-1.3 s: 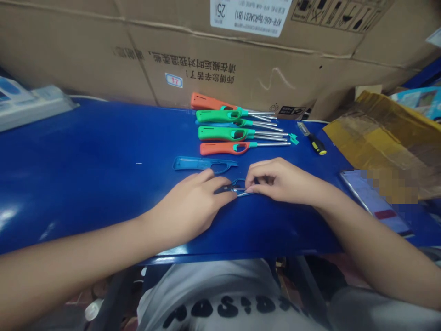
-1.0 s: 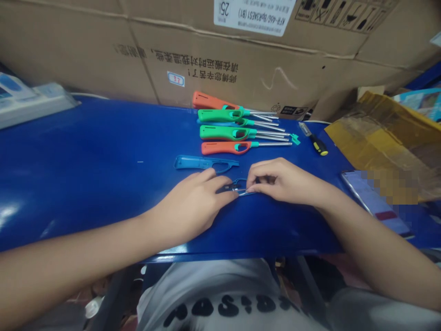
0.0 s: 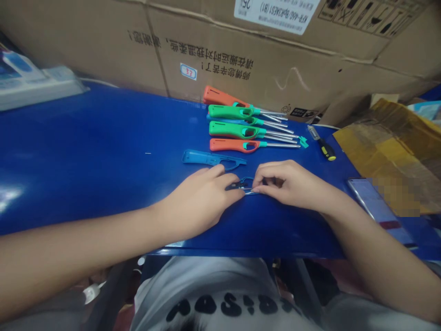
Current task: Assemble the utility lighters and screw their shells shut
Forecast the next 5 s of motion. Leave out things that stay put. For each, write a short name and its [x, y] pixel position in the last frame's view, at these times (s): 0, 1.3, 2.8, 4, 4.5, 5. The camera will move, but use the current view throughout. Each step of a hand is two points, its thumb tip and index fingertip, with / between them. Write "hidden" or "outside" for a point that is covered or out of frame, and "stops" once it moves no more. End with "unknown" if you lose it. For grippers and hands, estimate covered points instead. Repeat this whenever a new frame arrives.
small green plastic trigger: [303, 143] [303, 143] [303, 143] [303, 143] [308, 144] [265, 166]
left hand: [227, 197]/[242, 194] [225, 197]/[241, 194] [231, 193]/[240, 187] [233, 183]/[239, 172] [234, 185]/[240, 174] [235, 175]/[237, 172]
right hand: [255, 188]/[256, 192] [253, 188]/[257, 192] [266, 180]/[260, 181] [314, 143]/[305, 135] [312, 148]/[305, 147] [274, 169]/[265, 162]

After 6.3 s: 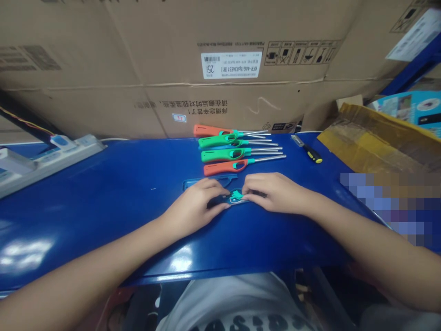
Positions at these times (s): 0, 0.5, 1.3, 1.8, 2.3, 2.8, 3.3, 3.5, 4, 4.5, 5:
right hand: [245, 197]/[247, 198] [246, 198]/[246, 203] [245, 202]/[246, 206] [240, 205]/[241, 198] [241, 206]/[231, 192] [242, 203]/[236, 198] [244, 202]/[237, 195] [244, 203]/[237, 196] [249, 203]/[241, 188] [254, 196]/[257, 196] [256, 202]/[262, 200]

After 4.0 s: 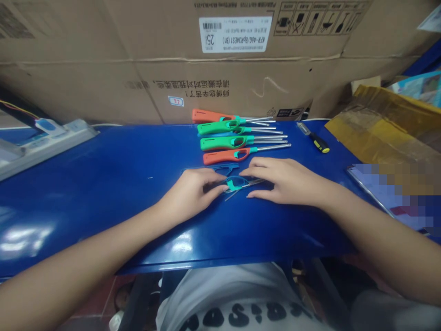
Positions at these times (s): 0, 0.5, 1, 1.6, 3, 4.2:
open blue lighter body with metal tube and wires: [237, 184] [237, 190] [240, 191] [241, 194] [241, 188] [228, 193]
small silver and white piezo igniter: [303, 129] [303, 129] [303, 129] [303, 129] [300, 133] [207, 161]
left hand: [228, 189]/[230, 184] [226, 189]/[232, 186] [228, 191]/[235, 190] [228, 190]/[235, 189] [223, 195]/[233, 184] [217, 159]/[218, 162]
right hand: [250, 193]/[242, 178] [255, 186]/[259, 186] [258, 192]/[264, 191] [254, 195]/[265, 193] [304, 135]/[302, 132] [239, 200]/[235, 198]

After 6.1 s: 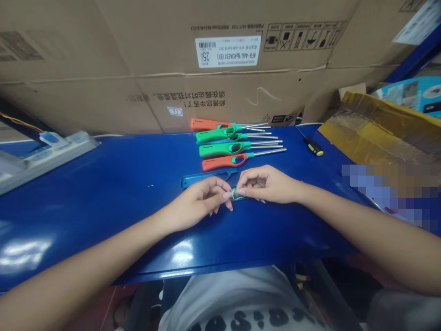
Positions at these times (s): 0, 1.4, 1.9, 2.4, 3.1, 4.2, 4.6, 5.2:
right hand: [238, 196]/[239, 195] [239, 190]/[240, 192] stops

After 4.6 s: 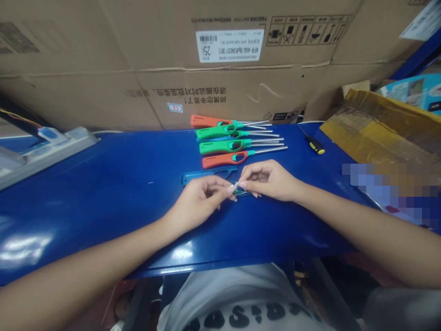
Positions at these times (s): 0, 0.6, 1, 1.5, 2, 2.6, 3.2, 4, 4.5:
open blue lighter body with metal tube and wires: [238, 191] [238, 191] [238, 191] [238, 191] [238, 191] [238, 191] [231, 193] stops
small green plastic trigger: [236, 191] [236, 191] [236, 191] [236, 191] [236, 191] [236, 191] [231, 189] [228, 192] [226, 195]
small silver and white piezo igniter: [232, 188] [232, 189] [233, 189] [232, 187] [222, 192] [218, 194] stops
left hand: [238, 188]/[234, 192] [237, 189]/[234, 192] [238, 189]/[234, 191] [236, 187]/[234, 191] [226, 196]/[222, 192] [212, 198]/[217, 197] stops
right hand: [239, 187]/[243, 189] [237, 188]/[242, 190] [234, 186]/[239, 188] [237, 185]/[239, 187] [238, 176]/[236, 178] [239, 175]/[237, 178] [238, 211]/[220, 194] [234, 215]/[220, 196] [238, 204]/[223, 190]

